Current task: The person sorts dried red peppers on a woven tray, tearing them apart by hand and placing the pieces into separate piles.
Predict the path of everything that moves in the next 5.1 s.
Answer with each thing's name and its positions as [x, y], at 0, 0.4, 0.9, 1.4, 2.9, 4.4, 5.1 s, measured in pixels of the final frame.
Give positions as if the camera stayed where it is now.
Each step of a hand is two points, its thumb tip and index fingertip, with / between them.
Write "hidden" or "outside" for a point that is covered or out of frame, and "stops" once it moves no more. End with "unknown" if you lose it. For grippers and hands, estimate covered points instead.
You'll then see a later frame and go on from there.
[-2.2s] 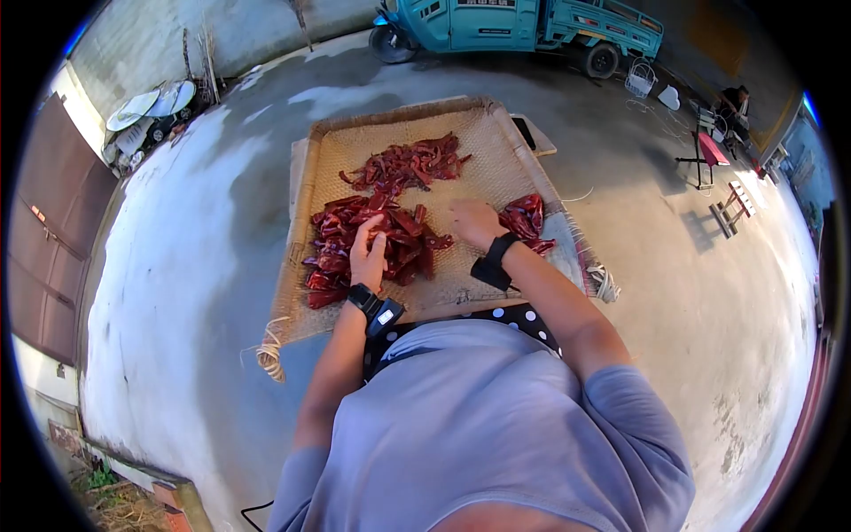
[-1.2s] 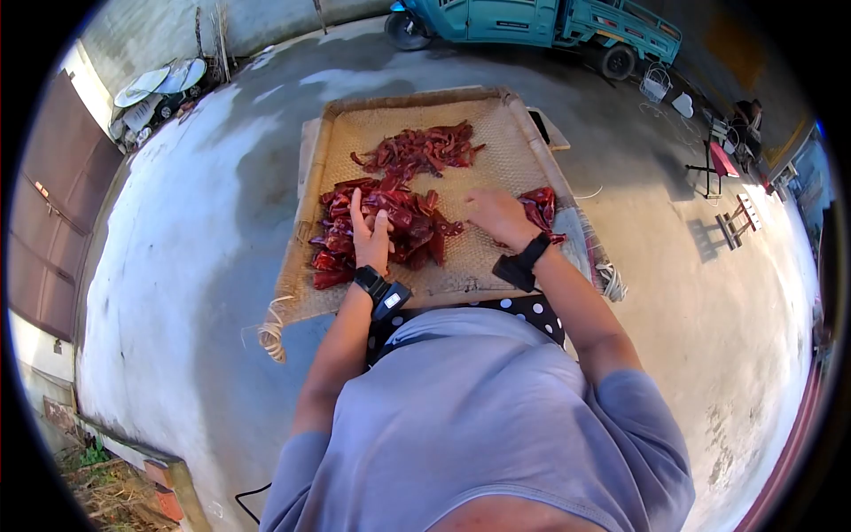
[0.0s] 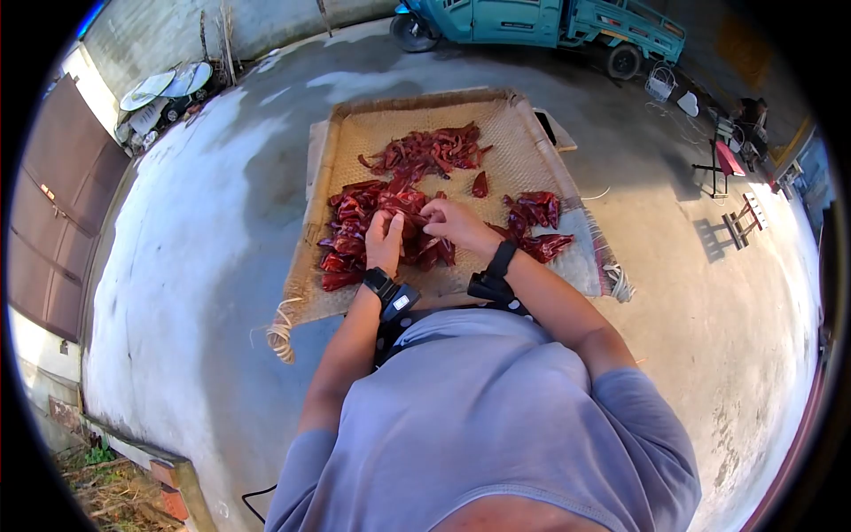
handful of dried red peppers: [535, 211] [535, 211] [519, 210] [430, 208] [421, 224] hidden hidden
broad dried red pepper: [547, 246] [547, 246] [547, 246] [547, 246] [547, 246] [430, 232] [417, 232]
left hand: [399, 216]/[400, 219] [403, 216]/[373, 193] [404, 221]/[397, 205] [409, 216]/[408, 207] [382, 214]/[360, 198] [417, 221]/[418, 219] [389, 212]/[378, 203]
right hand: [424, 227]/[424, 217] [489, 194]/[490, 184] [529, 209]/[533, 201] [435, 214]/[431, 213] [428, 236]/[424, 216] [439, 225]/[434, 228] [494, 229]/[494, 205]

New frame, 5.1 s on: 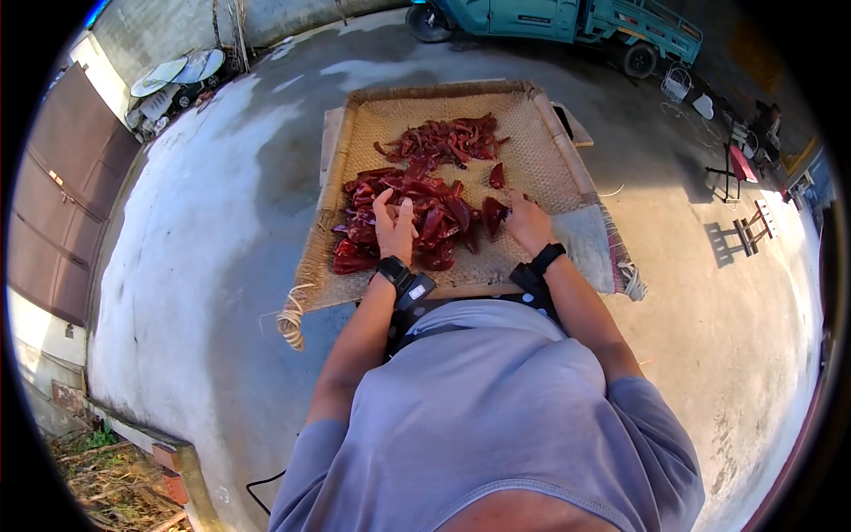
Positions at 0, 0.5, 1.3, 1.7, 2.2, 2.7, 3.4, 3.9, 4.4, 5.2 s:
short dried red pepper: [497, 177] [497, 177] [497, 177] [497, 177] [497, 177] [497, 177] [497, 177] [499, 180] [520, 187] [525, 188]
left hand: [406, 200]/[395, 190] [416, 204]/[417, 200] [422, 205]/[415, 196] [420, 206]/[419, 202] [428, 208]/[428, 204] [435, 216]/[429, 206] [445, 224]/[442, 208] [444, 224]/[441, 210] stops
right hand: [510, 221]/[511, 197] [508, 212]/[510, 202] [498, 215]/[501, 209] [530, 212]/[538, 204] [501, 194]/[502, 197] [470, 206]/[474, 209] [516, 193]/[511, 183] [506, 192]/[498, 189] [521, 206]/[521, 200] [455, 220]/[455, 211]

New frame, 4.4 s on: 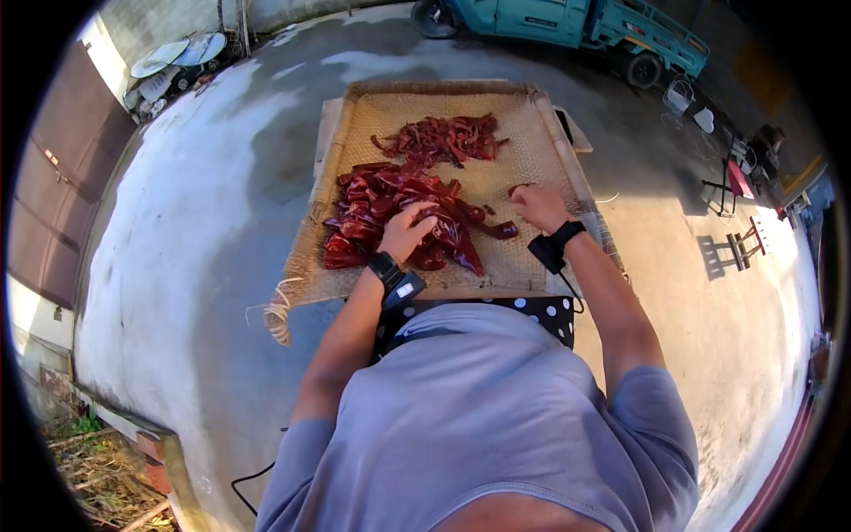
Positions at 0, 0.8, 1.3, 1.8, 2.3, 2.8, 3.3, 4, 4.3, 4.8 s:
dark red dried pepper: [503, 230] [503, 230] [515, 211] [532, 207] [532, 207] [532, 207] [532, 207] hidden hidden hidden
pointed purplish dried pepper: [468, 257] [468, 257] [468, 257] [515, 235] [541, 200] hidden hidden hidden hidden hidden
glossy dried red pepper: hidden hidden hidden hidden hidden [470, 216] [464, 211] [531, 195] [541, 187] [541, 187]
left hand: [434, 220]/[434, 205] [434, 219]/[436, 205] [431, 216]/[436, 208] [429, 215]/[435, 208] [429, 214]/[435, 208] [430, 216]/[433, 208] [455, 229]/[452, 199] [451, 229]/[445, 226] [449, 226]/[444, 223] [452, 234]/[445, 222]
right hand: [518, 209]/[517, 203] [450, 221]/[450, 211] [517, 202]/[523, 190] [486, 237]/[486, 221] [511, 207]/[513, 189] [484, 226]/[481, 205] [476, 214]/[465, 209] [538, 195]/[539, 188] [503, 204]/[506, 192] [472, 238]/[469, 216]

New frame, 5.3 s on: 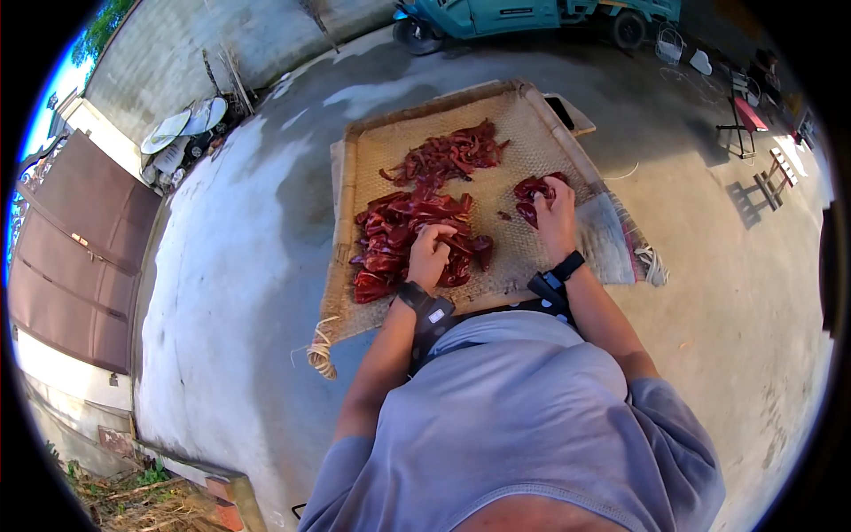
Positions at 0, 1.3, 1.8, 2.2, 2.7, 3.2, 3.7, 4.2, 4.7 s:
slender dried red pepper: hidden hidden hidden [476, 246] [521, 186] hidden hidden hidden hidden
plump dark dried pepper: [483, 250] [483, 250] [483, 250] [483, 250] [483, 250] [483, 250] [484, 246] [494, 229] [563, 193]
left hand: [446, 247]/[453, 232] [465, 247]/[469, 232] [471, 247]/[468, 240] [451, 212]/[453, 203] [468, 245]/[469, 230] [476, 235]/[474, 225] [491, 266]/[487, 246] [478, 249]/[482, 243] [426, 218]/[422, 194]
right hand: [535, 194]/[545, 178] [549, 188]/[553, 181] [497, 226]/[494, 218] [487, 238]/[485, 224] [523, 199]/[525, 195] [504, 211]/[502, 204] [537, 189]/[540, 183] [509, 205]/[505, 200] [552, 188]/[561, 181]

